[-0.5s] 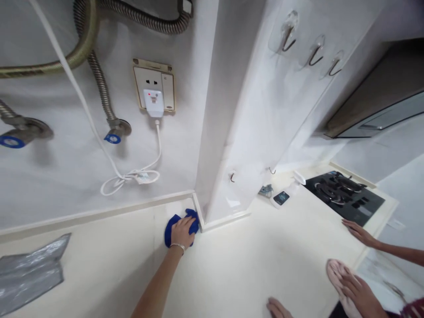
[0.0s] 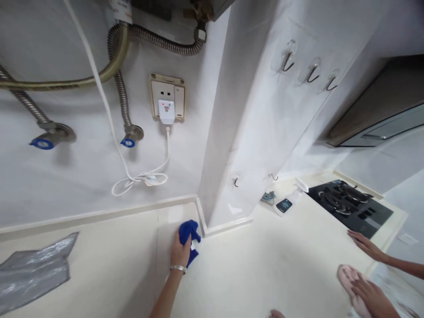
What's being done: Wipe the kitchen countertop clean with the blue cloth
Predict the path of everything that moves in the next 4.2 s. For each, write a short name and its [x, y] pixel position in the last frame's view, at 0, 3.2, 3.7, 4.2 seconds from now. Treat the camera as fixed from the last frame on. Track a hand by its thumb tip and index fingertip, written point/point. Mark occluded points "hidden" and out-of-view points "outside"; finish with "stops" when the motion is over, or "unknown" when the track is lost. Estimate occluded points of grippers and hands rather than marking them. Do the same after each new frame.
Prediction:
blue cloth: [189, 238] hidden hidden [227, 310]
right hand: [324, 310]/[319, 282] outside/[269, 307] outside/[267, 307] [266, 314]/[259, 303]

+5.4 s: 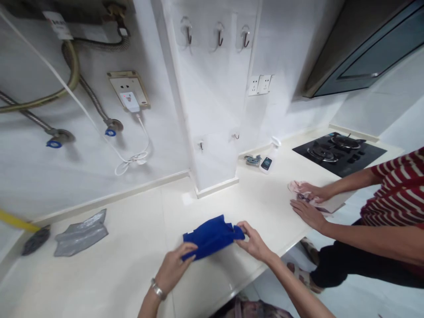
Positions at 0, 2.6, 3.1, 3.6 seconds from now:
blue cloth: [212, 237] [238, 200] [220, 198] [256, 239]
right hand: [236, 240]/[236, 233] [236, 206]/[232, 196] [211, 209]/[211, 198] [254, 249]/[247, 235]

